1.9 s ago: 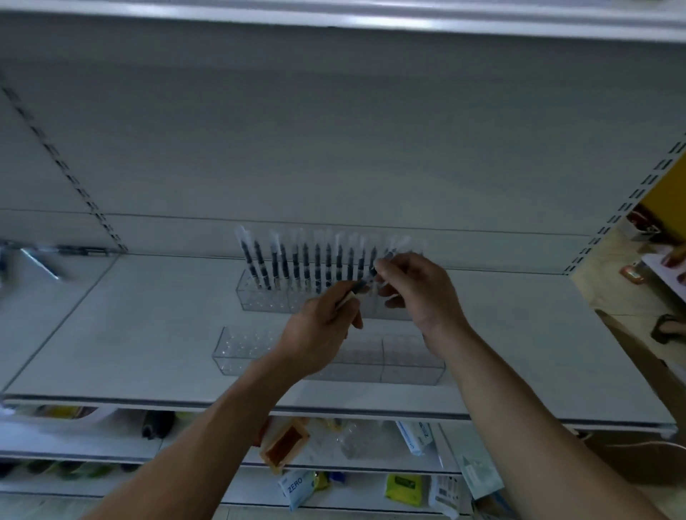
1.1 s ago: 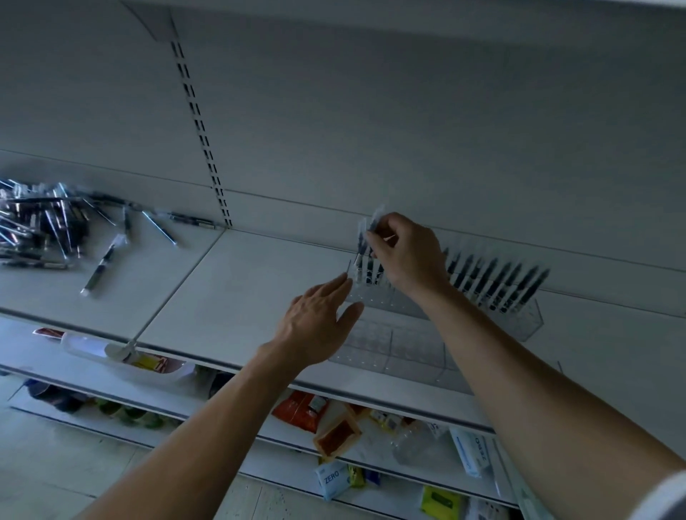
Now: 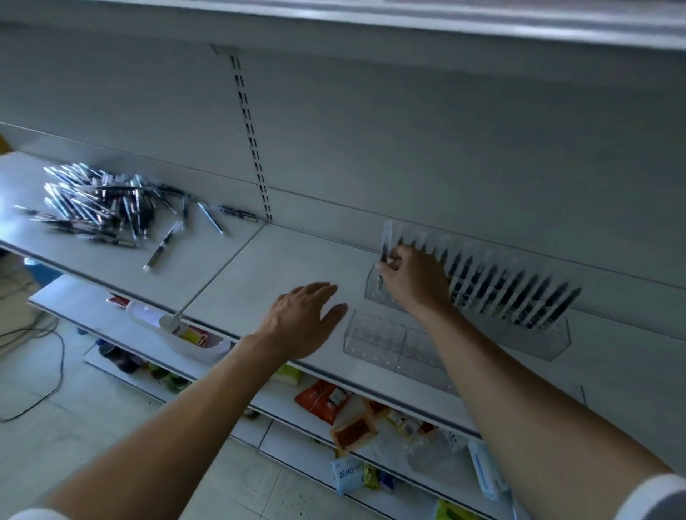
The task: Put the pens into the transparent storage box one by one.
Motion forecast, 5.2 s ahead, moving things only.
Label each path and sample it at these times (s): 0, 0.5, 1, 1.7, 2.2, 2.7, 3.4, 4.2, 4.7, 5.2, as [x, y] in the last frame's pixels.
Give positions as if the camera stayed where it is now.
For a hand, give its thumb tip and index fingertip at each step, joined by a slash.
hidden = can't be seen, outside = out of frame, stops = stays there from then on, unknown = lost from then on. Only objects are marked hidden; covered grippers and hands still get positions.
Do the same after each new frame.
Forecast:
black gel pen: [211, 219] [211, 219] [211, 219] [195, 216] [227, 234] [232, 244] [236, 246] [253, 283] [400, 287] [411, 241]
bunch of black pens: hidden hidden hidden hidden [176, 232] [186, 229] [213, 221] [248, 234] [308, 268] [306, 262]
left hand: [346, 302]/[338, 279] [187, 309]/[185, 287] [118, 271]/[119, 247] [170, 234]/[177, 216] [181, 248]/[190, 241] [191, 233]/[197, 223] [208, 227]/[222, 216] [254, 241]/[252, 241] [316, 256]/[320, 260] [311, 256]/[322, 242]
right hand: [380, 260]/[389, 259] [242, 273]/[260, 262] [168, 250]/[192, 235] [189, 223]/[198, 218] [221, 238]/[226, 233] [221, 250]/[230, 249] [226, 250]/[229, 248] [238, 265]/[253, 251] [387, 267]/[385, 274] [402, 235]/[404, 247]

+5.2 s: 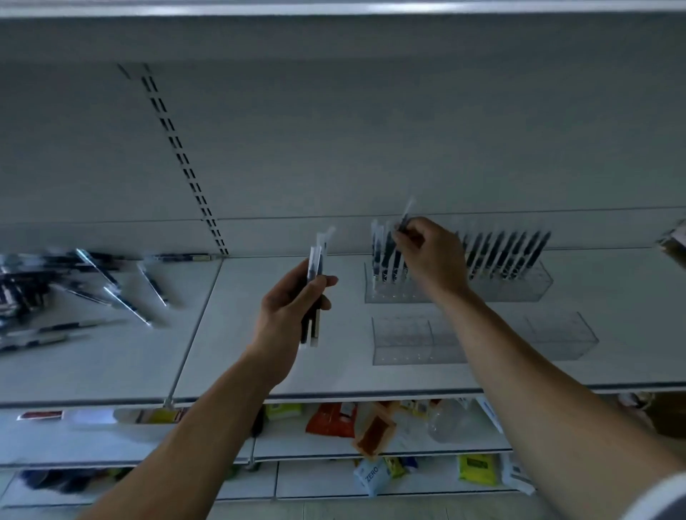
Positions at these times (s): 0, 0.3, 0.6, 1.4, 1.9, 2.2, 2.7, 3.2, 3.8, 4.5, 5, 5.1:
black gel pen: [399, 234] [399, 252] [390, 259] hidden hidden hidden hidden hidden hidden hidden hidden hidden
bunch of black pens: [315, 289] [321, 286] [342, 283] [358, 258] [363, 280] [375, 270] [399, 263] hidden hidden hidden hidden hidden
black gel pen: hidden hidden hidden [444, 236] [413, 252] [405, 255] hidden hidden hidden hidden hidden hidden
black gel pen: hidden hidden hidden hidden hidden hidden hidden [449, 248] [413, 260] hidden hidden hidden
black gel pen: hidden hidden hidden hidden hidden hidden hidden [381, 264] [388, 268] [424, 274] [457, 241] [450, 240]
left hand: [320, 281]/[324, 263] [325, 280]/[334, 264] [347, 284]/[351, 257] [367, 275]/[357, 246] [365, 284]/[368, 257] [376, 287]/[375, 259] [392, 289]/[391, 267] [381, 282]/[383, 260] [378, 289]/[379, 276] [417, 285]/[424, 267] [412, 292]/[401, 270] [415, 299]/[400, 273]
right hand: [396, 231]/[399, 242] [394, 250]/[400, 262] [386, 256]/[392, 265] [463, 217]/[466, 222] [415, 239]/[426, 245] [405, 239]/[411, 241] [424, 261]/[418, 266] [475, 225]/[475, 230] [410, 238]/[415, 240] [443, 257]/[446, 264] [471, 225]/[473, 227] [461, 225]/[463, 224]

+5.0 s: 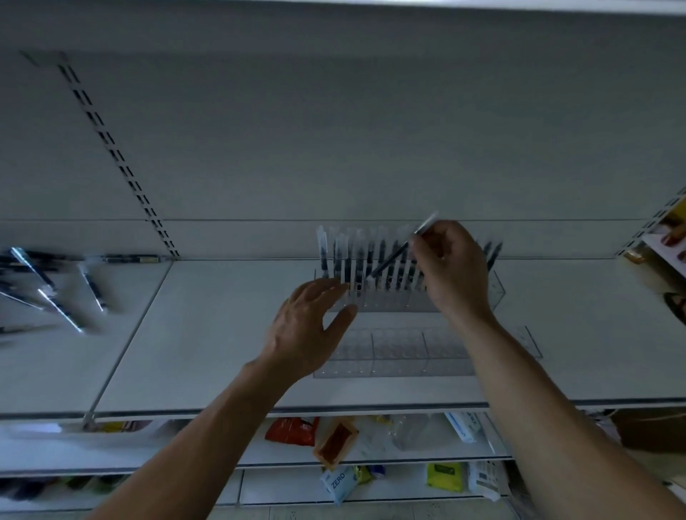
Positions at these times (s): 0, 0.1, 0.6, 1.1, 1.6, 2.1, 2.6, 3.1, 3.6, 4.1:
black gel pen: [399, 251] [393, 250] [372, 270] hidden hidden hidden hidden hidden hidden hidden
black gel pen: [92, 287] [92, 287] [92, 287] [92, 287] [92, 287] [92, 287] [92, 287] [92, 287] [109, 290] [122, 289]
black gel pen: [61, 310] [61, 310] [61, 310] [61, 310] [61, 310] [61, 310] [105, 311] [111, 308] stops
bunch of black pens: hidden hidden hidden hidden hidden hidden [30, 302] [52, 315] [56, 309] [22, 294]
left hand: [352, 303]/[346, 279] [355, 310]/[346, 282] [354, 310]/[344, 282] [307, 335]/[296, 303] [49, 398]/[42, 356] [20, 336]/outside [69, 322]/[73, 293] [62, 323]/[55, 296] [59, 322]/[38, 297] [18, 303]/[24, 314]
right hand: [413, 234]/[415, 237] [404, 234]/[408, 233] [369, 256]/[375, 255] [372, 263]/[380, 261] [117, 346]/[147, 309] [36, 325]/[59, 296] [102, 329]/[96, 313] [125, 318]/[116, 312] [134, 312]/[124, 305] [130, 300]/[138, 288]

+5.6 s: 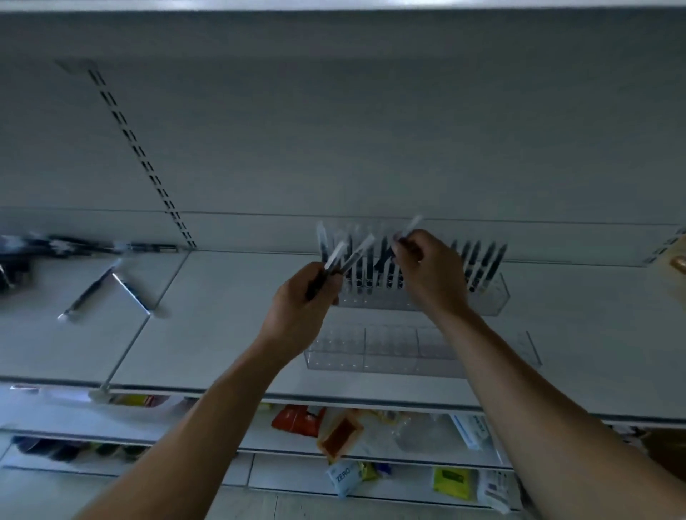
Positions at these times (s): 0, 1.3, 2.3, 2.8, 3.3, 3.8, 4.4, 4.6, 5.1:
bunch of black pens: [334, 265] [384, 270] hidden hidden hidden hidden hidden hidden hidden
black gel pen: hidden [412, 260] [409, 240] [395, 265] hidden hidden hidden hidden hidden
black gel pen: hidden hidden [348, 265] [364, 265] [401, 283] [421, 249] [407, 265] [405, 267] hidden
left hand: [336, 276]/[333, 295] [391, 277]/[392, 293] [347, 273]/[361, 274] [358, 281]/[368, 279] [397, 289]/[407, 278] [383, 304]/[372, 276] [382, 302]/[373, 276] [383, 304]/[373, 275] [287, 329]/[283, 302]
right hand: [397, 240]/[396, 251] [406, 259]/[407, 270] [415, 224]/[418, 226] [395, 257]/[399, 257] [409, 271]/[409, 275] [433, 230]/[435, 232] [402, 255]/[408, 257] [403, 255]/[407, 252] [399, 271]/[409, 265]

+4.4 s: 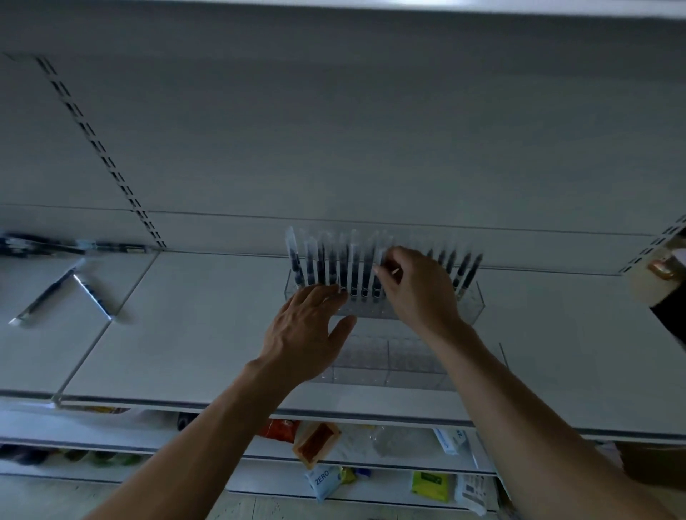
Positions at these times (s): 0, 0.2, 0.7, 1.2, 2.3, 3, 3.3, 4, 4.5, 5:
black gel pen: hidden hidden hidden hidden hidden hidden [99, 307] [110, 299] [209, 365] [342, 401]
bunch of black pens: hidden hidden hidden hidden hidden [11, 280] [29, 294] [42, 287] [140, 316] [269, 312]
left hand: [353, 311]/[347, 282] [354, 313]/[346, 281] [247, 341]/[248, 310] outside outside outside/[52, 269] [23, 290]/[54, 271] [39, 292]/[52, 280] [134, 329]/[149, 321] [258, 325]/[276, 330]
right hand: [375, 262]/[382, 264] [376, 262]/[381, 259] [371, 279]/[382, 273] [34, 356]/[73, 317] outside/[7, 236] [59, 274]/[74, 258] [91, 311]/[105, 304] [100, 308]/[121, 295] [196, 385]/[211, 370] [339, 395]/[342, 386]

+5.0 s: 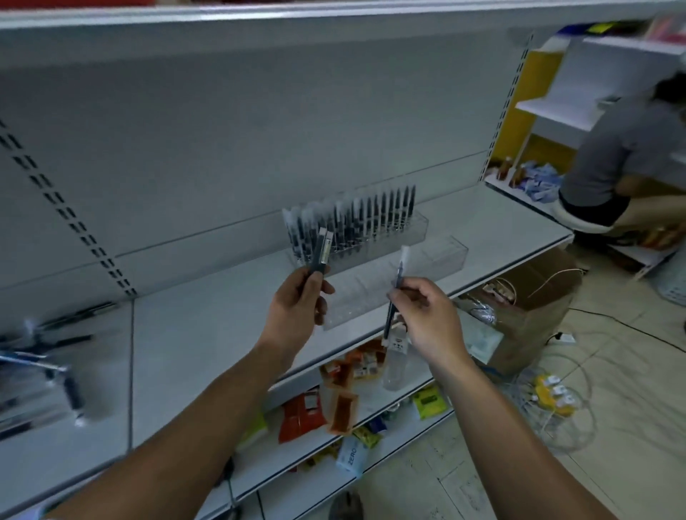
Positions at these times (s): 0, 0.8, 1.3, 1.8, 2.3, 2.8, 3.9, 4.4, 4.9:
black gel pen: [397, 292] [378, 198] [372, 218] hidden hidden hidden hidden hidden hidden
bunch of black pens: [318, 261] [348, 224] [355, 218] [356, 205] [381, 212] hidden hidden hidden hidden
black gel pen: hidden hidden hidden hidden [397, 233] [383, 205] [377, 223] hidden hidden
black gel pen: hidden hidden hidden hidden hidden [361, 219] [374, 215] [390, 232] [397, 192]
left hand: [313, 274]/[329, 271] [346, 238]/[355, 238] [357, 233]/[366, 227] [358, 224]/[364, 217] [381, 221]/[391, 225] [356, 234]/[368, 239] [368, 229]/[378, 230] [391, 227]/[398, 235] [403, 243]/[367, 230]
right hand: [393, 290]/[391, 284] [377, 199]/[379, 203] [371, 215]/[376, 221] [373, 218]/[375, 218] [404, 221]/[398, 218] [379, 210]/[378, 212] [372, 221]/[382, 226] [397, 232]/[390, 223] [394, 202]/[394, 207]

